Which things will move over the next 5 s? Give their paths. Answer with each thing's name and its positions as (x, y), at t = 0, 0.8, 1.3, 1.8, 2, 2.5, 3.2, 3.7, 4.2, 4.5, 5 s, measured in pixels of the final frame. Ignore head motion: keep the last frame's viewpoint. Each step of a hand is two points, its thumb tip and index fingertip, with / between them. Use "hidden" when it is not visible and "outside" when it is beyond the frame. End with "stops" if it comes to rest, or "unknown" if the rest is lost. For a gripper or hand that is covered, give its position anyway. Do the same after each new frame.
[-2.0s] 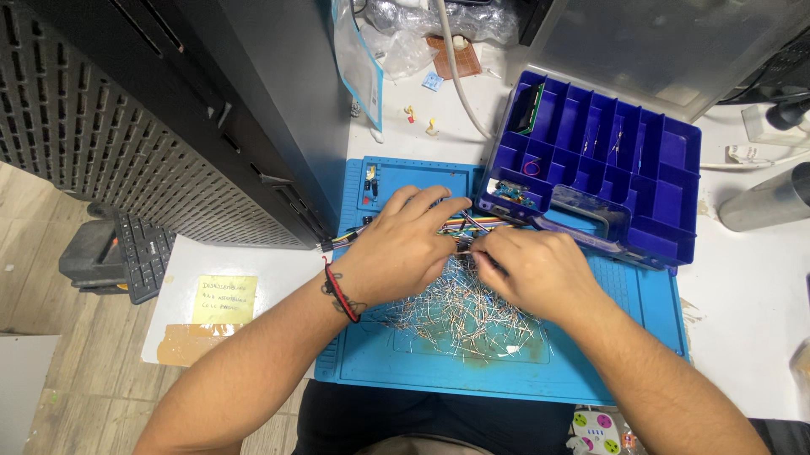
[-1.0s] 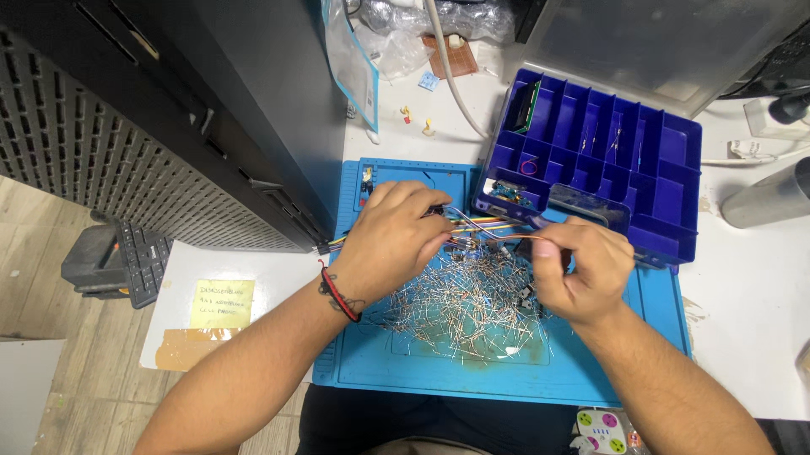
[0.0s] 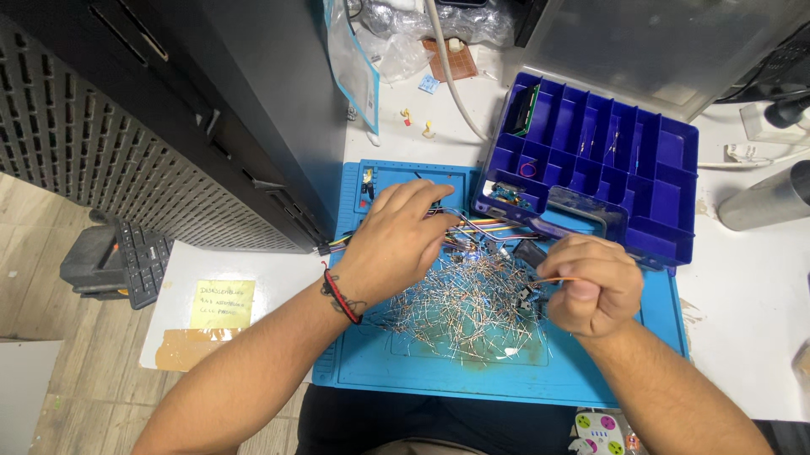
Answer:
orange wire: (552, 279) (546, 255) (455, 228) (498, 259) (515, 271) (475, 248) (478, 251) (485, 284) (486, 282) (486, 283) (483, 262)
left hand: (438, 234)/(453, 220) (483, 338)/(496, 321) (409, 211)/(430, 200) (457, 237)/(481, 222) (479, 280)/(501, 278) (462, 249)/(482, 235) (465, 260)/(490, 253) (479, 288)/(501, 287) (478, 291)/(491, 290) (481, 287)/(489, 280) (474, 259)/(480, 256)
right hand: (580, 280)/(559, 275) (614, 199)/(604, 191) (489, 240)/(490, 245) (503, 316)/(500, 310) (539, 264)/(535, 259) (467, 259)/(476, 265) (485, 246)/(484, 243) (484, 276)/(484, 276) (481, 279)/(488, 281) (485, 280)/(491, 284) (492, 257)/(494, 251)

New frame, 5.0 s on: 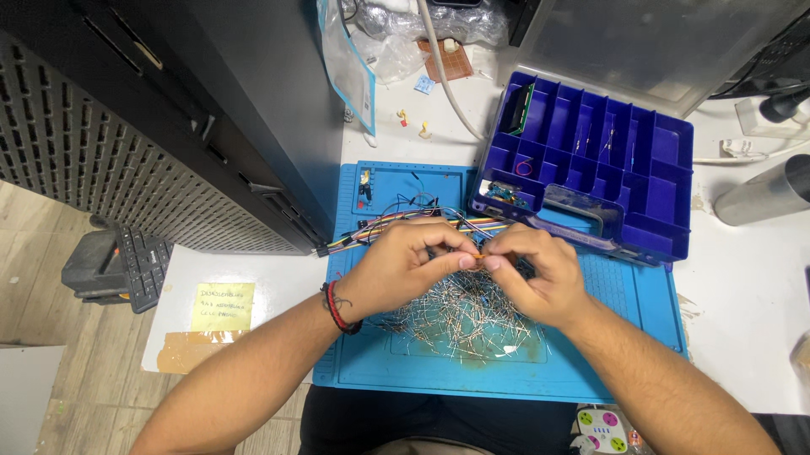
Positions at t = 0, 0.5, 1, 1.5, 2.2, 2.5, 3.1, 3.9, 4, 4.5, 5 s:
orange wire: (480, 260) (478, 260) (476, 242) (473, 242) (470, 242) (469, 243) (469, 240) (472, 239) (473, 240) (476, 249) (478, 241)
left hand: (471, 257)/(477, 254) (470, 255)/(477, 251) (465, 244)/(472, 238) (465, 241)/(472, 235) (467, 249)/(485, 244) (461, 236)/(472, 222) (467, 245)/(465, 231) (468, 247)/(471, 229) (467, 245)/(473, 228) (472, 255)/(475, 242) (470, 250)/(472, 238)
right hand: (489, 255)/(491, 249) (502, 232)/(500, 230) (486, 245)/(476, 234) (480, 244)/(475, 240) (472, 259)/(477, 248) (486, 239)/(477, 229) (468, 246)/(470, 227) (487, 237)/(477, 231) (489, 239)/(478, 235) (483, 240)/(478, 239) (490, 233)/(482, 233)

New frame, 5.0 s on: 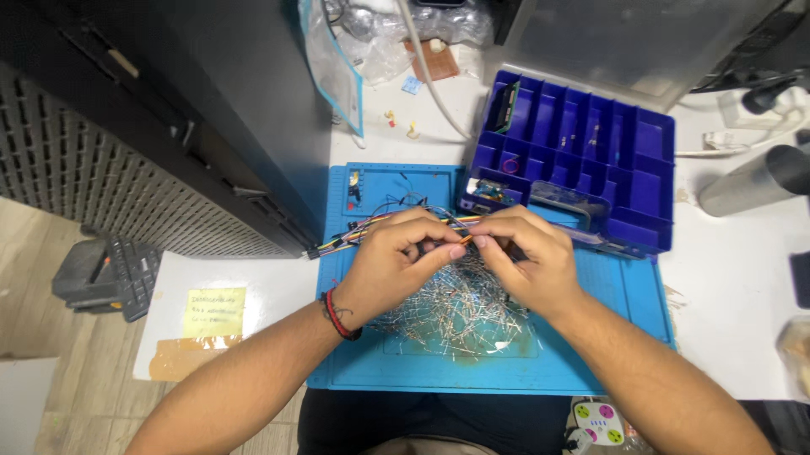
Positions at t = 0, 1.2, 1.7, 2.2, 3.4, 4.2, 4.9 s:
orange wire: (466, 240) hidden (508, 166) stops
left hand: (458, 249)/(460, 238) (425, 218)/(431, 205) (433, 228)/(445, 226) (431, 244)/(441, 236) (438, 229)/(431, 225) (432, 233)/(433, 228) (441, 254)/(438, 248)
right hand: (477, 232)/(470, 232) (517, 158)/(521, 148) (491, 210)/(490, 207) (486, 251)/(485, 242) (470, 257)/(467, 240) (473, 263)/(480, 260) (466, 275)/(467, 269)

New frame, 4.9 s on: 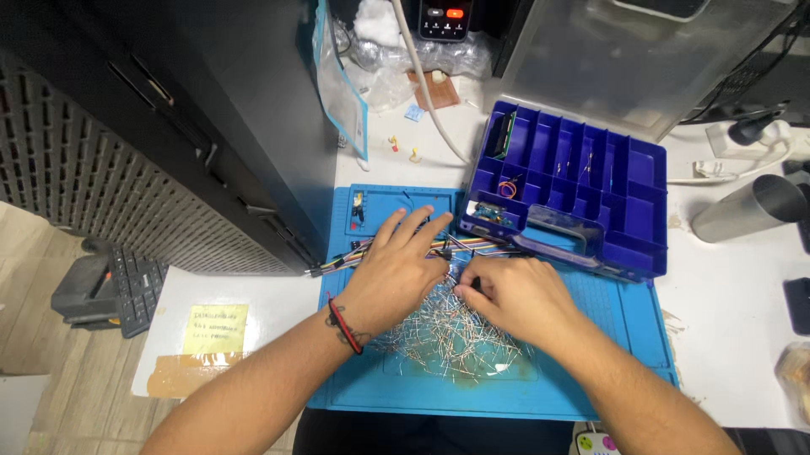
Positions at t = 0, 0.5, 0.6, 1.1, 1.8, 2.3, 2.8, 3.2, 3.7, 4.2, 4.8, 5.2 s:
small dark circuit board: hidden hidden hidden hidden hidden hidden (447, 266) (458, 254) (512, 214) (499, 215) stops
left hand: (442, 274)/(439, 267) (441, 268)/(435, 266) (437, 269)/(433, 267) (451, 266)/(449, 260) (444, 280)/(438, 279) (429, 279)/(420, 274) (444, 276)/(439, 260) (448, 264)/(443, 259) (447, 256)/(449, 232) (447, 255)/(450, 240) (443, 268)/(440, 268) (444, 285)/(442, 283)
right hand: (466, 295)/(467, 288) (465, 280)/(466, 268) (466, 281)/(464, 271) (463, 269)/(462, 269) (469, 275)/(469, 275) (453, 282)/(458, 279) (460, 272)/(460, 265) (460, 264)/(461, 248) (524, 214)/(524, 210) (528, 217)/(512, 206) (484, 277)/(478, 274) (475, 279)/(477, 278)

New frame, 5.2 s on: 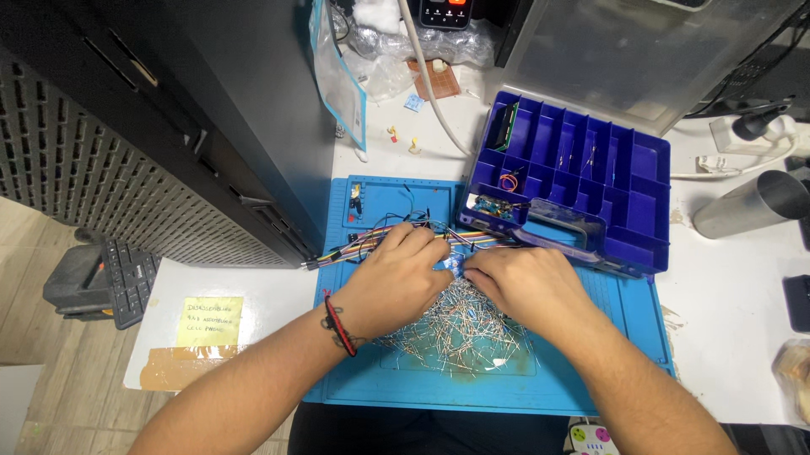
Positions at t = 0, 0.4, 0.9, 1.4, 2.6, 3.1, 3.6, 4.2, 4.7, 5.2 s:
small blue square module: (454, 264) (454, 264) (448, 268) hidden (463, 266) (544, 181) (542, 184) (532, 189) stops
left hand: (443, 279)/(440, 277) (438, 273)/(431, 277) (440, 270)/(430, 269) (451, 280)/(443, 274) (454, 269)/(462, 252) (448, 252)/(453, 228) (449, 252)/(454, 230) (441, 244)/(450, 226) (388, 203)/(390, 176) (366, 193)/(387, 194)
right hand: (475, 274)/(476, 272) (468, 270)/(465, 267) (464, 270)/(470, 269) (466, 273)/(473, 270) (472, 257)/(468, 265) (561, 182)/(558, 178) (563, 177)/(550, 173) (555, 186)/(546, 172) (445, 316)/(449, 296) (439, 321)/(430, 288)

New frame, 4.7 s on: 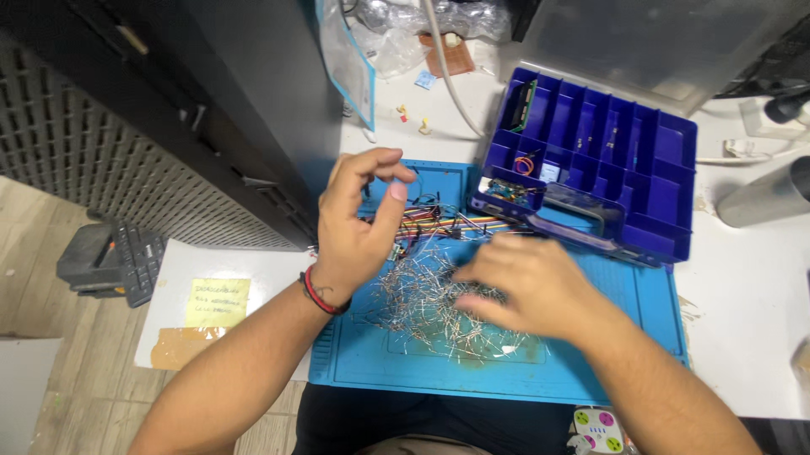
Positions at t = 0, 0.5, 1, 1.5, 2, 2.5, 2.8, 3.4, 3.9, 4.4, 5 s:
left hand: (397, 184)/(400, 156) (375, 173)/(396, 174) (405, 187)/(417, 190) (470, 259)/(469, 214) (475, 255)/(478, 248) (476, 267)/(481, 267) (475, 263)/(476, 254) (476, 263)/(472, 262) (479, 264)/(486, 262) (478, 267)/(488, 265) (479, 265)/(475, 261)
right hand: (454, 301)/(459, 281) (448, 306)/(439, 272) (454, 278)/(440, 263) (476, 255)/(478, 243) (482, 249)/(485, 247) (481, 258)/(483, 262) (485, 255)/(491, 258) (481, 261)/(487, 265) (483, 261)/(488, 262) (483, 260)/(490, 261) (485, 254)/(485, 256)

